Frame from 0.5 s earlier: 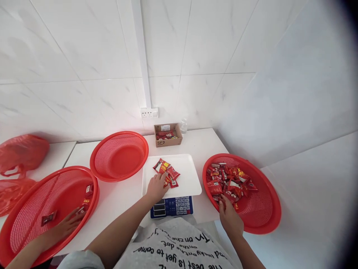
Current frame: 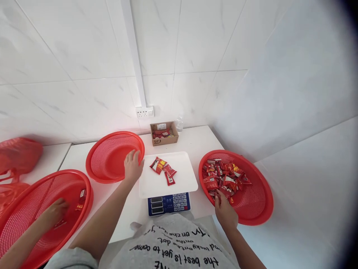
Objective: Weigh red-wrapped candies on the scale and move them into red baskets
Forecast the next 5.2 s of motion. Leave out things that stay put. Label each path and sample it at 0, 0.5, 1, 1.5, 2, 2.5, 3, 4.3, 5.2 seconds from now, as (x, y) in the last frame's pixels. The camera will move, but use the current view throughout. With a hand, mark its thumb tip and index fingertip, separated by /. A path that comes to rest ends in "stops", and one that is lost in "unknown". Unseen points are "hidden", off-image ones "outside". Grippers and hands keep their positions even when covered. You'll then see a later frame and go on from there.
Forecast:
red candy with gold print: (142, 171) (118, 165) stops
small red candy: (169, 171) (170, 171) (133, 145) stops
red, yellow and white candy: (158, 164) (158, 164) (160, 165) (143, 163) (126, 161) stops
flat red candy with white label: (170, 179) (170, 179) (170, 179) (170, 179) (174, 179) (140, 162) (115, 149) stops
left hand: (144, 160)/(141, 152) (170, 173)/(173, 170) (155, 161)/(153, 153) (143, 159)/(145, 153) (171, 183)/(178, 179) (136, 166)/(132, 159) (134, 168)/(133, 162) (155, 182)/(154, 174) (175, 186)/(175, 183)
right hand: (217, 196)/(217, 190) (217, 196)/(217, 190) (217, 196)/(216, 190) (217, 196)/(216, 190) (217, 196)/(216, 191) (217, 196)/(216, 191) (212, 194)/(206, 190) (213, 177)/(213, 169) (192, 178)/(191, 171)

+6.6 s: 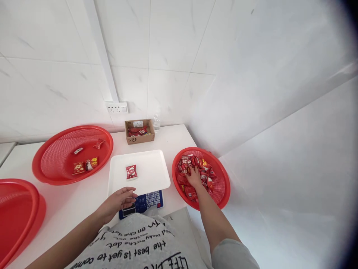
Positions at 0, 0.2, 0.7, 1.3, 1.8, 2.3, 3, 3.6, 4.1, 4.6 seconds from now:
dark red candy with gold lettering: hidden hidden hidden hidden hidden (199, 184) (191, 191) (137, 189) (131, 183) (132, 185)
dark red candy with white lettering: hidden hidden hidden hidden (197, 176) (199, 174) (191, 178) (156, 181) (159, 183) (157, 186)
left hand: (135, 190)/(136, 190) (136, 191)/(136, 191) (138, 191)/(138, 191) (138, 191)/(137, 191) (142, 190)/(141, 191) (144, 192)/(143, 192) (150, 193)/(151, 189) (137, 188)/(137, 188) (129, 189)/(134, 183) (127, 190)/(134, 184)
right hand: (186, 174)/(189, 166) (187, 178)/(186, 171) (191, 174)/(191, 168) (188, 173)/(190, 167) (195, 172)/(195, 171) (201, 174)/(199, 171) (192, 173)/(188, 180) (160, 181)/(156, 187) (162, 184)/(160, 188) (161, 185)/(159, 190)

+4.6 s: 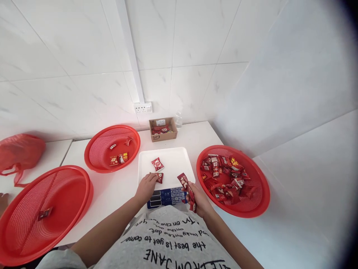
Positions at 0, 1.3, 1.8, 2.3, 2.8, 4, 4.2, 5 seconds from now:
dark red candy with white lettering: (183, 181) (180, 181) (179, 182) (177, 184) (167, 188) (166, 190) (166, 192) (166, 174)
bunch of red candy packets: (191, 200) (189, 200) (188, 200) (187, 201) (181, 203) (181, 205) (182, 206) (183, 203)
left hand: (155, 182)/(160, 178) (157, 187)/(160, 179) (158, 188)/(160, 179) (160, 184)/(161, 178) (171, 189)/(170, 190) (168, 190)/(167, 191) (169, 192)/(168, 193) (166, 193)/(167, 191)
right hand: (187, 181)/(185, 185) (184, 181)/(182, 186) (183, 181)/(182, 187) (181, 182)/(179, 187) (174, 186)/(170, 192) (175, 188)/(172, 197) (172, 192)/(173, 199) (175, 185)/(173, 186)

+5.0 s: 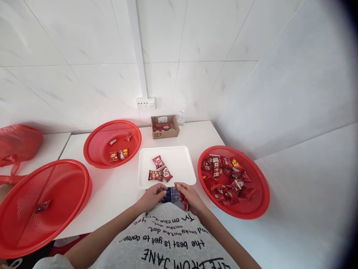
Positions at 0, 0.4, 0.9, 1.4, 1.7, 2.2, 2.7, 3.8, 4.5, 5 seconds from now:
dark red candy with gold lettering: (156, 176) (155, 174) (158, 172) (162, 170) stops
dark red candy with white lettering: (166, 173) (166, 173) (171, 169) (172, 166) stops
bunch of red candy packets: (184, 202) (185, 203) (187, 204) (185, 197) (175, 185) (181, 198) (161, 187) (164, 186) (167, 189) (166, 189)
left hand: (166, 191)/(167, 190) (168, 187)/(169, 174) (173, 172)/(170, 160) (188, 187)/(191, 189) (178, 177)/(177, 178) (184, 200)/(191, 186) (167, 179)/(167, 177) (169, 181)/(169, 181) (172, 184)/(172, 182) (171, 184)/(171, 182)
right hand: (176, 184)/(174, 184) (178, 188)/(175, 188) (180, 190)/(178, 189) (178, 191)/(183, 175) (184, 179)/(187, 170) (182, 170)/(179, 162) (212, 158)/(215, 154) (214, 172)/(216, 165) (228, 180)/(229, 172) (228, 172)/(226, 170)

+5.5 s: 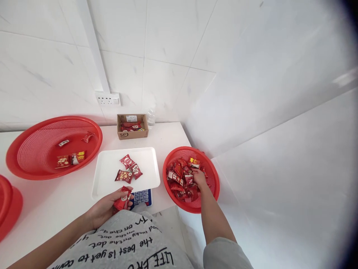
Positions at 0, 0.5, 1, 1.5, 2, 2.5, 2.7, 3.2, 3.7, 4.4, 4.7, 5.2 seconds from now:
red candy with white print: (127, 161) (127, 161) (127, 161) (127, 161) (127, 161) (127, 161) (127, 161) (127, 161) (127, 161) (125, 165) (117, 167) (119, 168)
dark red candy with white lettering: (135, 171) (135, 171) (135, 171) (135, 171) (135, 171) (135, 171) (136, 169) (135, 166) (135, 166) (138, 165) (131, 166) (129, 168)
bunch of red candy packets: (123, 199) (122, 199) (123, 199) (126, 199) (120, 202) (117, 205) (116, 205) (124, 196) (146, 195) (179, 186) (179, 185) (178, 183)
small orange-red candy: hidden hidden hidden (186, 175) (145, 183) (134, 183) (133, 177) (133, 177) (133, 177) (137, 176) (134, 176) (133, 177)
left hand: (130, 193)/(131, 189) (128, 193)/(130, 189) (129, 193)/(130, 190) (131, 190)/(134, 189) (125, 193)/(127, 193) (122, 197)/(124, 196) (121, 197)/(123, 196) (126, 196)/(132, 186) (134, 195)/(136, 173) (139, 180)/(141, 166) (136, 178)/(136, 167) (49, 176)/(28, 171)

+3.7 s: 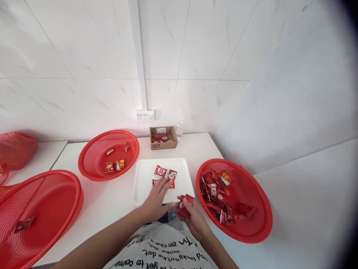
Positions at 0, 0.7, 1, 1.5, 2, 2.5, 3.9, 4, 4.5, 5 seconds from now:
red plastic basket: (109, 155) (109, 155) (109, 155) (109, 155) (110, 155) (103, 172) (79, 156) (83, 156) (102, 156) (110, 156)
red candy with white print: (161, 171) (160, 173) (153, 175) stops
dark red candy with white lettering: (172, 175) (173, 175) (165, 174) stops
bunch of red candy packets: (185, 206) (219, 203) (218, 202) (217, 199) stops
left hand: (173, 204)/(172, 182) (174, 190)/(175, 176) (172, 188)/(170, 176) (106, 177)/(93, 172) (100, 172)/(75, 170) (80, 179)/(64, 169) (77, 188)/(92, 170) (85, 183)/(96, 170) (114, 176)/(121, 168) (135, 175)/(138, 168)
right hand: (185, 198)/(179, 198) (212, 196)/(207, 199) (211, 195)/(206, 199) (210, 193)/(206, 198) stops

